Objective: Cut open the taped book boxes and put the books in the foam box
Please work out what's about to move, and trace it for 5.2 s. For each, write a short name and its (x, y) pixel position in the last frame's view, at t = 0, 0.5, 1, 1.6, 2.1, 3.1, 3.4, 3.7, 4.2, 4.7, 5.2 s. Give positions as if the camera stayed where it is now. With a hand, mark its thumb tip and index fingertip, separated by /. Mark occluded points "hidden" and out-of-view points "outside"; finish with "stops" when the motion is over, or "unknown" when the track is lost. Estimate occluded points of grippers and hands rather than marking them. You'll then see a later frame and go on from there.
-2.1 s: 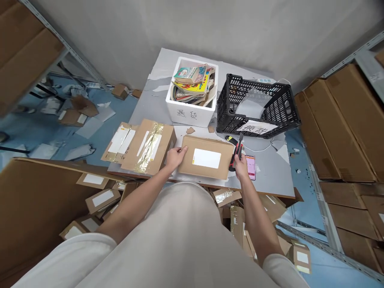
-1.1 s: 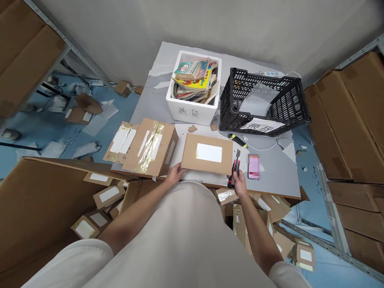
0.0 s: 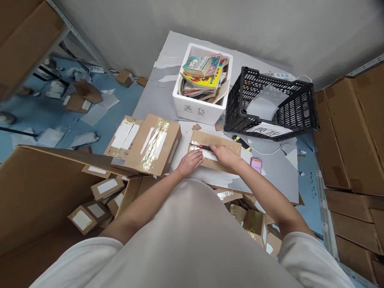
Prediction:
red and black utility knife: (208, 148) (220, 152) (263, 165) (250, 167) (246, 161) (238, 149) (240, 166) (233, 182) (248, 147) (249, 171) (249, 171)
left hand: (203, 161)/(204, 158) (202, 160)/(204, 157) (206, 165)/(205, 155) (213, 168)/(211, 147) (214, 163)/(209, 144) (197, 171)/(193, 168) (203, 157)/(199, 148) (213, 137)/(213, 123) (197, 162)/(187, 155) (210, 170)/(208, 145) (211, 167)/(207, 144)
right hand: (213, 152)/(210, 150) (231, 155)/(226, 154) (263, 174)/(261, 164) (253, 177)/(251, 164) unknown

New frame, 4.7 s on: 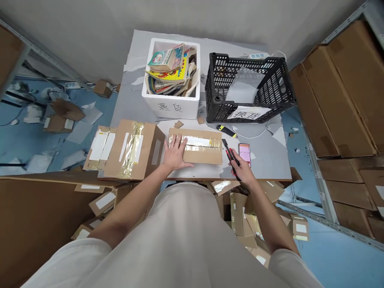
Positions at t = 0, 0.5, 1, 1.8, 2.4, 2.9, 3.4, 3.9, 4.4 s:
red and black utility knife: (232, 158) (231, 158) (236, 166) (227, 151) (220, 169) stops
left hand: (193, 164)/(187, 139) (194, 161)/(187, 139) (194, 163)/(187, 139) (180, 163)/(180, 152) (189, 167)/(188, 153) (187, 169)/(185, 150) (169, 163)/(180, 133) (168, 159)/(180, 142) (196, 156)/(197, 147)
right hand: (231, 162)/(233, 150) (235, 167)/(230, 155) (237, 177)/(241, 163) (223, 157)/(233, 151) (204, 147)/(205, 134) (209, 124)/(205, 116) (196, 161)/(194, 147) (198, 178)/(195, 170) (201, 149)/(202, 144)

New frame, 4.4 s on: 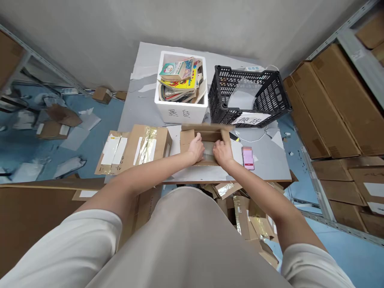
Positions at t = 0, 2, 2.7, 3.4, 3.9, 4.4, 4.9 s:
yellow and purple book: hidden (199, 149) (226, 130) (226, 127) (227, 132) (215, 140) (219, 148)
white foam wrapping sheet: (208, 149) (197, 149) (226, 124) (147, 110) (145, 129) (141, 133) (141, 133)
left hand: (206, 159)/(206, 151) (185, 161)/(186, 131) (202, 129)/(195, 117) (116, 117)/(126, 116) (160, 122)/(159, 123) (187, 158)/(189, 159) (193, 157)/(212, 161)
right hand: (211, 151)/(211, 147) (205, 147)/(207, 144) (248, 117)/(247, 111) (242, 128)/(241, 121) (240, 133)/(241, 127) (247, 111)/(237, 116) (242, 115)/(237, 108)

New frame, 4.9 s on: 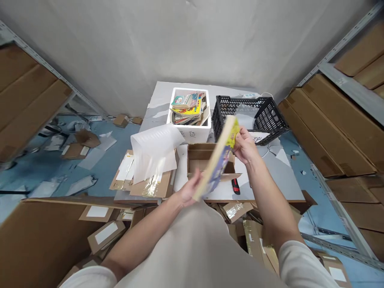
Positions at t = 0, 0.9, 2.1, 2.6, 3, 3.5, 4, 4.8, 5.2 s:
small taped cardboard box: (207, 161) (207, 161) (207, 161) (207, 161) (207, 161) (207, 161) (207, 161) (228, 160) (256, 190)
yellow and purple book: (217, 158) (232, 166) (202, 155) (196, 121) (192, 91) (195, 92) stops
white foam wrapping sheet: (155, 150) (155, 150) (155, 150) (155, 150) (155, 150) (158, 152) (176, 201) (195, 194) (201, 193)
left hand: (198, 168)/(214, 173) (207, 178)/(214, 174) (175, 156)/(180, 153) (172, 145)/(175, 142) (159, 167)/(162, 163) (159, 145)/(156, 139) (177, 186)/(177, 191) (196, 186)/(190, 170) (200, 182)/(203, 158)
right hand: (236, 133)/(233, 128) (247, 131)/(234, 121) (217, 140)/(216, 137) (212, 117)/(213, 115) (201, 90)/(200, 88) (233, 125)/(231, 123) (247, 174)/(244, 170) (237, 178)/(239, 171) (245, 211)/(291, 204)

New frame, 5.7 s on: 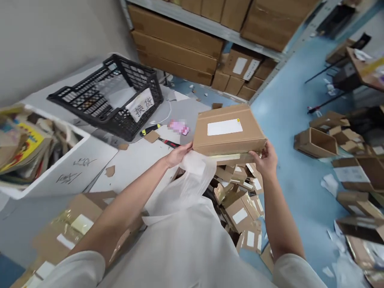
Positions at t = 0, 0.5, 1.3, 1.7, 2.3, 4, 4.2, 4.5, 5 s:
small taped cardboard box: (228, 133) (267, 139) (269, 135) (262, 137) (253, 156) hidden hidden hidden hidden
white foam wrapping sheet: (189, 178) (199, 169) (209, 159) (217, 160) (226, 163) hidden hidden hidden hidden
taped cardboard box with handwriting: (75, 228) hidden hidden hidden hidden (91, 195) (113, 173) (122, 168) (123, 168)
right hand: (249, 152)/(262, 137) (277, 161)/(295, 157) (294, 155)/(297, 149) (287, 154)/(287, 154) (252, 177)/(258, 168) (126, 159)/(126, 154) unknown

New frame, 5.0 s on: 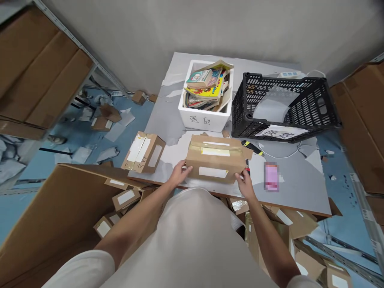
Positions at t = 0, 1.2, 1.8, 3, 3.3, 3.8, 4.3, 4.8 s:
red and black utility knife: (247, 168) (247, 168) (247, 168) (247, 168) (247, 168) (247, 168) (249, 174) (207, 160)
taped cardboard box with handwriting: (215, 159) (213, 166) (212, 166) (211, 165) (213, 161) (211, 164) stops
left hand: (192, 167)/(192, 161) (192, 157)/(188, 162) (185, 167)/(185, 163) (186, 181)/(188, 171) (187, 171)/(187, 170) (189, 157)/(188, 161) (202, 178)/(202, 169) (202, 176)/(204, 173)
right hand: (236, 173)/(235, 169) (238, 165)/(237, 171) (242, 179)/(241, 172) unknown

